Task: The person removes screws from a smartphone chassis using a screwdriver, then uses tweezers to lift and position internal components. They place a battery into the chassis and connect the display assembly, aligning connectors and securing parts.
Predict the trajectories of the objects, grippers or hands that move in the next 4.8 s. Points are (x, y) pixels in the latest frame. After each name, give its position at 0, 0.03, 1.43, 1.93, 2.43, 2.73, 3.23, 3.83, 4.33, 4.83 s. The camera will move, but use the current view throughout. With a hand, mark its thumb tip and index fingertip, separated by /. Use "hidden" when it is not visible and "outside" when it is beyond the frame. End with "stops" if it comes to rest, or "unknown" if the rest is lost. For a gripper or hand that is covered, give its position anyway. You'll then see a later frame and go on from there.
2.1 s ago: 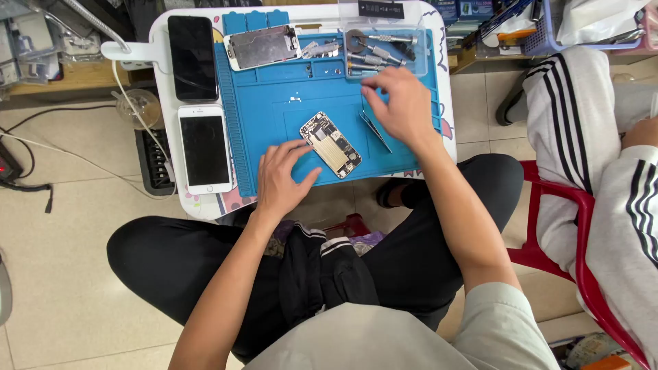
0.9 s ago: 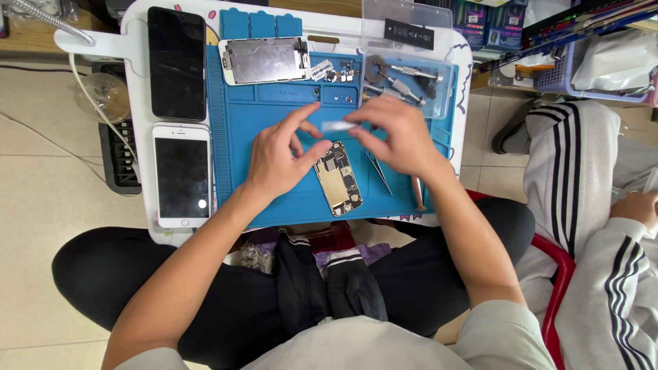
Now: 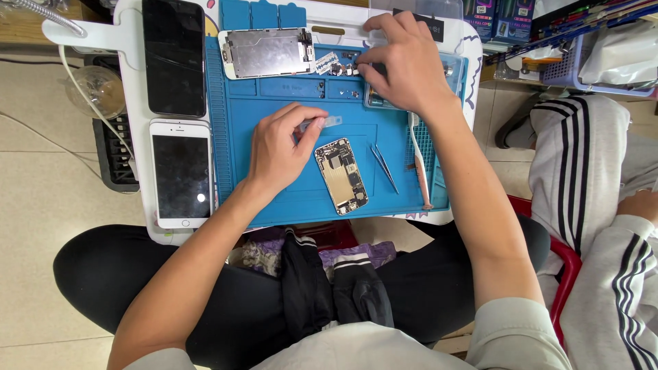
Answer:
small flat metal shield plate: (326, 122) (326, 123) (326, 125) (327, 130) (327, 132) (329, 134) stops
left hand: (320, 123)/(324, 118) (320, 123)/(324, 119) (322, 125)/(325, 122) (322, 129)/(325, 126) (323, 131)/(324, 130) stops
right hand: (366, 64)/(364, 59) (364, 66)/(363, 58) (356, 63)/(353, 51) (355, 46)/(356, 42) (354, 51)/(356, 45) (366, 53)/(363, 45) (355, 61)/(360, 49) (356, 46)/(358, 41) (369, 56)/(365, 52) (377, 47)/(367, 43)

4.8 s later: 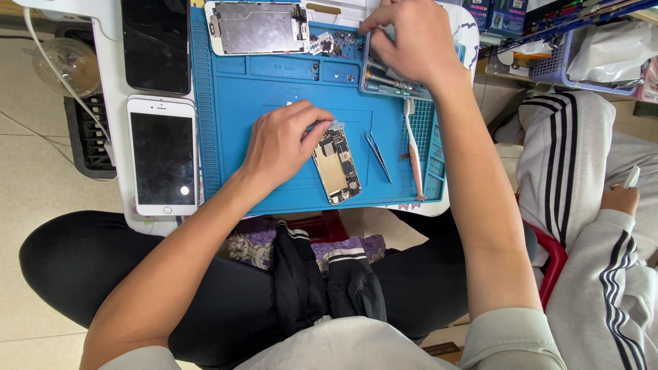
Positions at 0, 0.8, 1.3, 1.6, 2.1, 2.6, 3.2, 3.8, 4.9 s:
small flat metal shield plate: (331, 125) (331, 127) (333, 129) (332, 130) (333, 132) (330, 136) (327, 140) (325, 139) (359, 69)
left hand: (326, 123)/(327, 122) (325, 124)/(327, 122) (328, 125)/(330, 124) (328, 127)/(330, 126) (328, 128)/(330, 126) (327, 130)/(329, 129) (327, 132)/(327, 132) (324, 132)/(326, 132) (346, 59)/(344, 57)
right hand: (379, 34)/(369, 29) (382, 30)/(365, 30) (374, 43)/(376, 39) (362, 41)/(362, 40) (359, 30)/(364, 32) (354, 46)/(353, 43) (358, 44)/(356, 40) (355, 29)/(362, 31) (415, 157)/(435, 143)

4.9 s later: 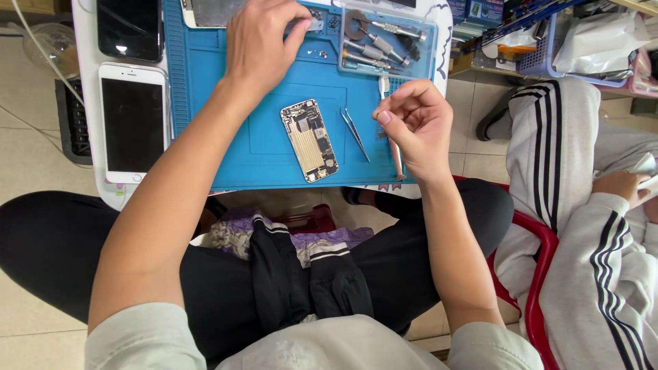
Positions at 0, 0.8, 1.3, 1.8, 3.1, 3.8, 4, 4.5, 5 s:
left hand: (307, 21)/(304, 18) (334, 142)/(340, 136) (334, 134)/(332, 130) (296, 98)/(299, 98) (305, 130)/(306, 123) (329, 138)/(331, 134) (328, 138)/(328, 137) (323, 151)/(325, 148) (315, 157)/(318, 153)
right hand: (378, 116)/(396, 99) (343, 140)/(355, 123) (344, 139)/(359, 116) (361, 110)/(361, 101) (337, 131)/(335, 127) (335, 133)/(334, 130) (336, 139)/(332, 133) (332, 151)/(337, 147) (326, 155)/(332, 151)

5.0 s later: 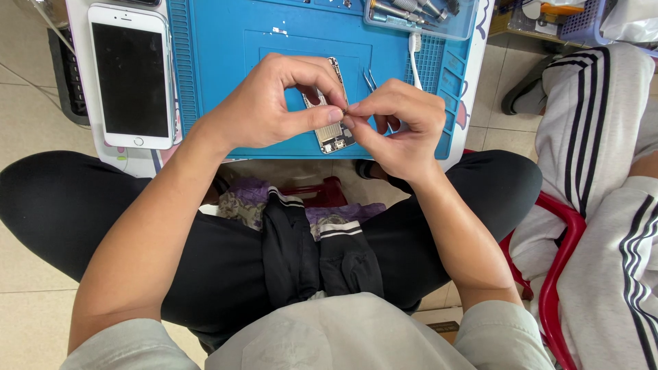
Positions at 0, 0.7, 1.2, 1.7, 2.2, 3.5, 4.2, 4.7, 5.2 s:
curved metal tweezers: (375, 95) (375, 95) (375, 95) (375, 95) (375, 95) (343, 17) (318, 8) (360, 38) (378, 65)
left hand: (334, 121)/(339, 115) (336, 107)/(343, 100) (306, 71)/(306, 60) (300, 82)/(290, 74) (321, 105)/(305, 61) (332, 113)/(316, 73) (329, 112)/(315, 74) (315, 47)/(309, 35) (330, 58)/(332, 62)
right hand: (346, 119)/(354, 114) (349, 105)/(349, 100) (354, 29)/(354, 27) outside (389, 43)/(396, 46) (332, 22)/(331, 14) (313, 17)/(310, 9) (350, 47)/(352, 37) (356, 64)/(355, 62)

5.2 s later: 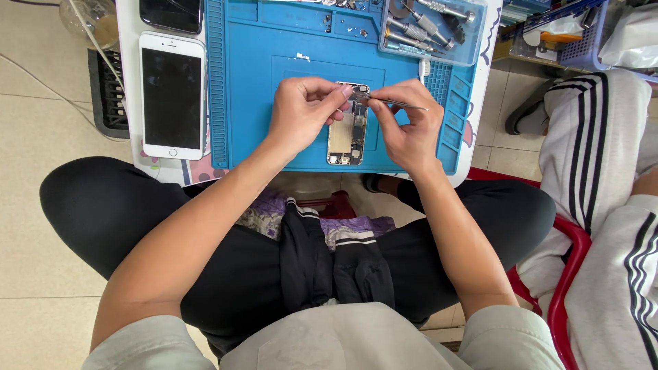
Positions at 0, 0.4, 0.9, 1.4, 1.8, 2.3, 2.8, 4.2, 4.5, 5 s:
curved metal tweezers: (391, 103) (415, 111) (397, 120) (396, 113) stops
silver precision screwdriver: (429, 27) (429, 27) (429, 27) (430, 25) (436, 14) (409, 76) (407, 82) (400, 88) (399, 84) (398, 81)
left hand: (347, 90)/(348, 92) (350, 91)/(348, 85) (358, 100)/(354, 93) (363, 103)/(359, 98) (365, 106)/(361, 102) (368, 108)/(363, 101) (363, 101)/(361, 96) (359, 101)/(360, 94) (361, 100)/(358, 92) (359, 109)/(351, 64)
right hand: (370, 96)/(369, 94) (413, 105)/(407, 104) (399, 121)/(393, 113) (446, 34)/(452, 27) (444, 24)/(449, 13) (403, 85)/(406, 74) (417, 77)/(405, 76) (399, 84)/(390, 82) (396, 82)/(388, 77) (400, 77)/(389, 73)

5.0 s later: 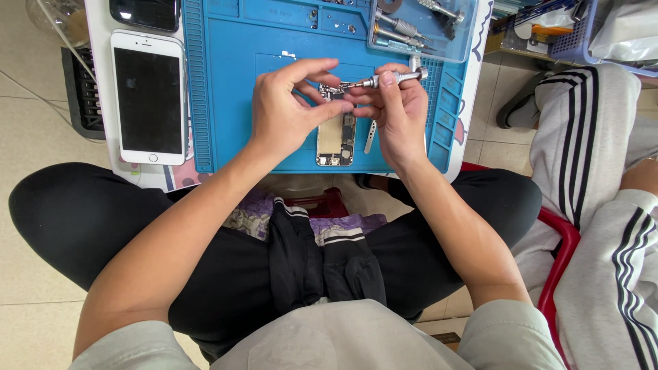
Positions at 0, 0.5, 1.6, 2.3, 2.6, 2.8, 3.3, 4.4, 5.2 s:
silver precision screwdriver: (386, 79) (369, 81) (355, 88) (348, 79) (339, 85) hidden hidden (368, 62) (419, 17)
left hand: (346, 109)/(336, 62) (322, 112)/(317, 97) (320, 116)/(314, 102) (318, 118)/(313, 99) (319, 116)/(313, 102) (319, 117)/(314, 102) (321, 116)/(315, 102) (321, 116)/(320, 97) (324, 120)/(321, 88)
right hand: (387, 75)/(376, 70) (351, 84)/(356, 76) (340, 91)/(343, 84) (330, 85)/(341, 50) (347, 79)/(333, 72) (338, 81)/(332, 71) (336, 70)/(332, 67) (381, 52)/(373, 45) (438, 33)/(438, 28)

